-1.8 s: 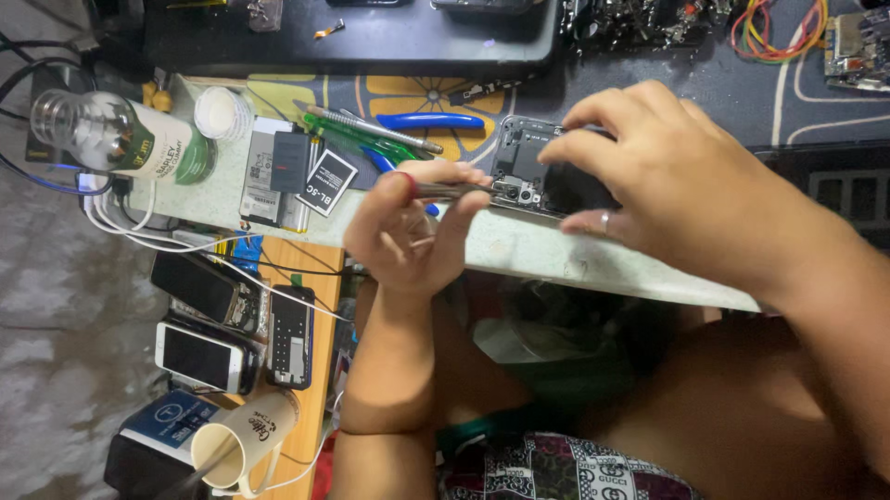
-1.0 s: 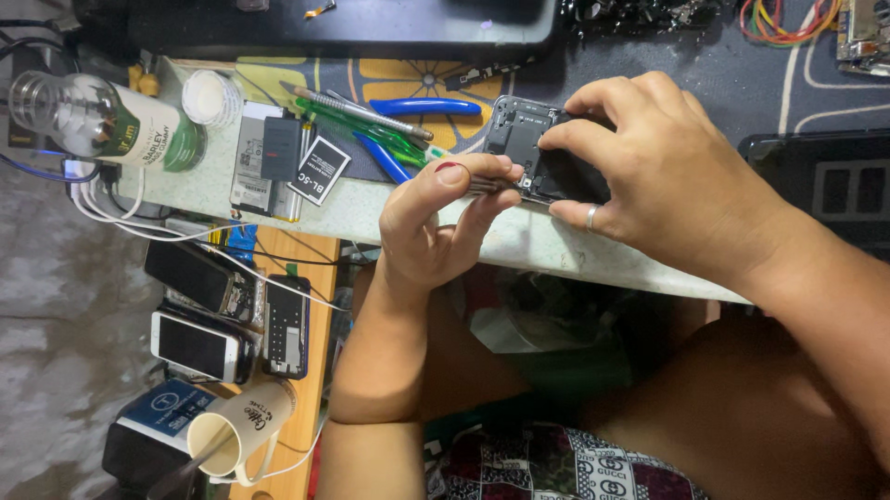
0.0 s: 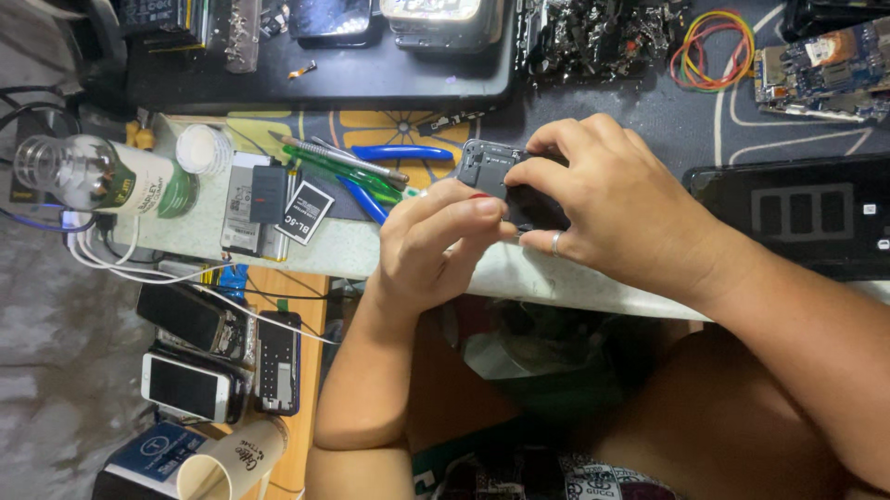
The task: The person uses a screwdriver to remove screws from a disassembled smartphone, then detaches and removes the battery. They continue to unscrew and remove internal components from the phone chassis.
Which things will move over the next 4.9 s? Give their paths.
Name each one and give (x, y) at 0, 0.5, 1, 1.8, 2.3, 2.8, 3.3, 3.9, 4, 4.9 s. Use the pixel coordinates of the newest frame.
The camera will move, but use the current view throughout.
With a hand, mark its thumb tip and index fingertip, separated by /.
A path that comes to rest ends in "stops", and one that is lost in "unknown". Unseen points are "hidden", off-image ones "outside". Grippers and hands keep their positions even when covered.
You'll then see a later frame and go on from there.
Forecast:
silver screwdriver with red cap: (487, 206) (488, 209) (476, 212) (478, 212) (476, 213) (471, 215) (470, 221) (427, 215) (423, 216) (422, 206)
left hand: (510, 223)/(487, 199) (499, 230)/(484, 215) (503, 223)/(478, 205) (494, 224)/(472, 210) (492, 224)/(471, 206) (493, 226)/(466, 209) (487, 217)/(463, 204) (462, 213)/(386, 205) (457, 212)/(380, 207) (460, 211)/(374, 190)
right hand: (527, 245)/(517, 182) (530, 249)/(519, 178) (530, 248)/(519, 179) (532, 252)/(522, 182) (532, 253)/(521, 183) (532, 254)/(521, 184) (530, 254)/(516, 184) (526, 243)/(513, 192) (518, 238)/(509, 203) (500, 201)/(506, 191)

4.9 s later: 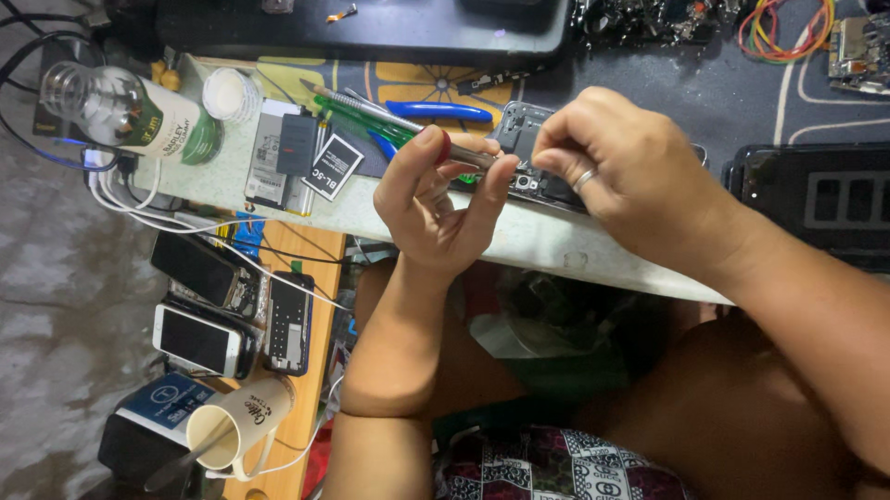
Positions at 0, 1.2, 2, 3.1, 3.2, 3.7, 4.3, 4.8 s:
silver screwdriver with red cap: (469, 157) (441, 151) (447, 139) (449, 143) (445, 144) (446, 143) (450, 147) (460, 151)
opened smartphone chassis: (573, 169) (579, 151) (585, 150) (584, 178) stops
motherboard cover plate with black film: (530, 142) (540, 135) (544, 133) (549, 145) stops
left hand: (504, 168)/(424, 134) (488, 150)/(393, 136) (496, 148)/(394, 123) (486, 147)/(397, 139) (484, 149)/(396, 141) (486, 148)/(394, 139) (490, 152)/(403, 139) (495, 151)/(414, 115)
right hand: (547, 161)/(555, 150) (574, 211)/(577, 106) (574, 211)/(570, 129) (618, 223)/(591, 187) (611, 207)/(615, 192) (616, 119)/(631, 106) (606, 238)/(601, 169) (612, 154)/(602, 142)

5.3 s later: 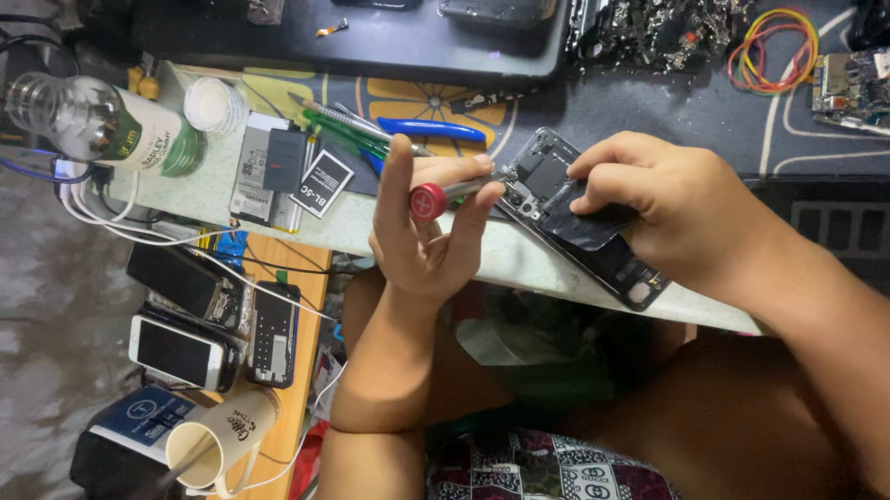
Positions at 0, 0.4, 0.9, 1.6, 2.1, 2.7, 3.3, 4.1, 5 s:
silver screwdriver with red cap: (459, 189) (463, 193) (489, 198) (532, 200) hidden hidden hidden (470, 206) (492, 191)
opened smartphone chassis: (584, 218) (581, 219) (585, 220) (585, 221) (576, 231) (570, 223) (568, 218) (565, 213) (572, 211)
motherboard cover plate with black film: (551, 182) (548, 182) (558, 185) (565, 188) (565, 197) (561, 198) (567, 188) (540, 171) (546, 175)
left hand: (493, 185)/(393, 136) (494, 192)/(408, 142) (517, 200)/(467, 166) (544, 208)/(515, 184) (556, 186)/(562, 138) (555, 180)/(553, 139) (551, 179)/(558, 139) (499, 206)/(435, 180) (517, 197)/(481, 162)
right hand: (615, 211)/(588, 197) (624, 223)/(595, 200) (612, 229)/(595, 214) (613, 230)/(596, 211) (610, 238)/(586, 216) (605, 228)/(579, 202) (606, 224)/(579, 201) (583, 194)/(580, 188) (624, 228)/(597, 215)

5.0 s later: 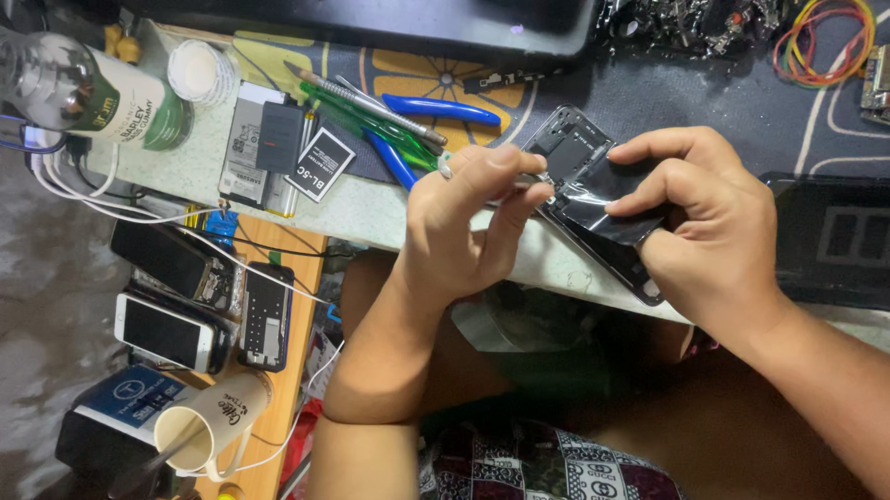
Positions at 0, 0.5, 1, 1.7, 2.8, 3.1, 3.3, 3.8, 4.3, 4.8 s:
silver screwdriver with red cap: (520, 181) (536, 185) hidden hidden (567, 167) stops
motherboard cover plate with black film: (573, 164) (575, 164) (579, 162) (584, 140) (585, 173) stops
left hand: (545, 188)/(514, 148) (552, 193)/(533, 164) (577, 195)/(586, 175) (599, 181)/(638, 141) (573, 168)/(584, 121) (572, 163)/(579, 117) (571, 165)/(576, 119) (576, 168)/(578, 121) (571, 172)/(573, 129) (569, 171)/(567, 124)

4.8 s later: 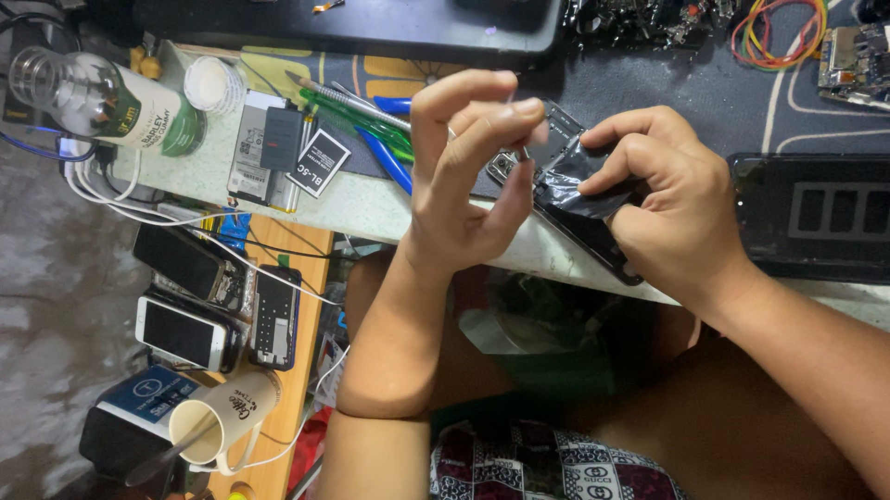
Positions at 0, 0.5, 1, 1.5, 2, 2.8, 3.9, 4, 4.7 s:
silver screwdriver with red cap: (520, 149) (499, 137) (501, 135) (431, 135) (434, 133) (426, 133) (429, 126) (429, 126) (437, 123)
opened smartphone chassis: (581, 194) (580, 193) (582, 193) (556, 184) (541, 141) (527, 145) (514, 158) (515, 158) (571, 197)
motherboard cover plate with black film: (556, 156) (557, 153) (558, 153) (533, 138) (545, 121) (534, 122) (523, 129) (523, 129) (528, 153)
left hand: (531, 154)/(517, 106) (537, 145)/(479, 93) (532, 143)/(478, 95) (480, 129)/(380, 104) (477, 125)/(376, 109) (475, 123)/(369, 107) (478, 126)/(369, 98) (477, 124)/(367, 96) (488, 126)/(383, 88)
right hand: (628, 200)/(596, 189) (625, 201)/(597, 190) (629, 201)/(595, 187) (544, 178)/(549, 166) (554, 170)/(557, 170) (540, 175)/(548, 160) (529, 181)/(537, 167) (532, 183)/(543, 166) (537, 146)/(555, 135)

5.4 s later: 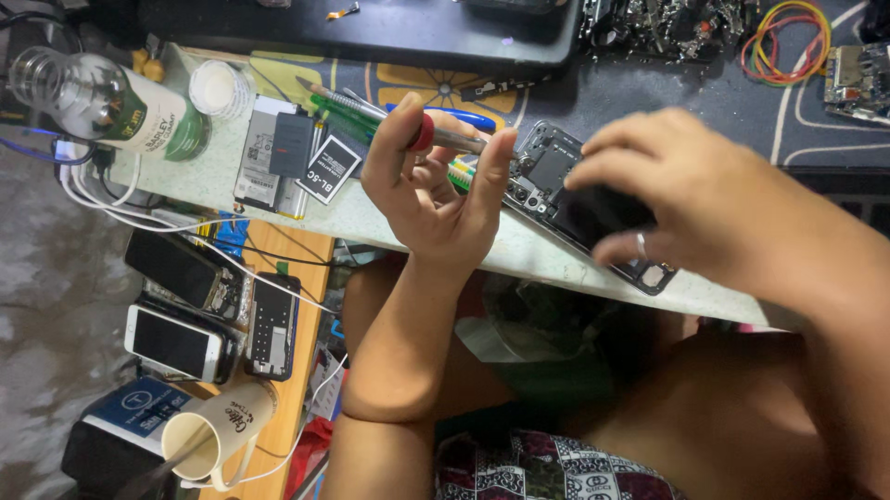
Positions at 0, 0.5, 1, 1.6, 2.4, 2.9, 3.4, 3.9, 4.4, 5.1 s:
silver screwdriver with red cap: (456, 140) (455, 140) (459, 142) (435, 143) (422, 147) (418, 150) (424, 146) (422, 139) (421, 140) (420, 150)
opened smartphone chassis: (591, 208) (574, 202) (567, 199) (593, 206) (593, 206) (593, 206) (593, 206) (593, 206) (586, 200) (608, 219)
motherboard cover plate with black film: (553, 169) (552, 169) (551, 169) (556, 162) (658, 94) (818, 93) (851, 202) (809, 216) (829, 206) (829, 206)
left hand: (509, 140)/(406, 105) (506, 142)/(409, 104) (509, 145)/(412, 105) (488, 139)/(377, 112) (468, 145)/(358, 121) (463, 148)/(356, 125) (467, 144)/(360, 115) (464, 138)/(363, 116) (468, 142)/(363, 111) (469, 147)/(363, 123)
right hand: (602, 256)/(581, 180) (602, 222)/(593, 194) (594, 197)/(576, 167) (619, 170)/(613, 154) (682, 102)/(666, 77) (808, 115)/(828, 70) (850, 188)/(871, 141) (824, 180)/(849, 153) (569, 250)/(597, 144) (595, 182)/(597, 177)

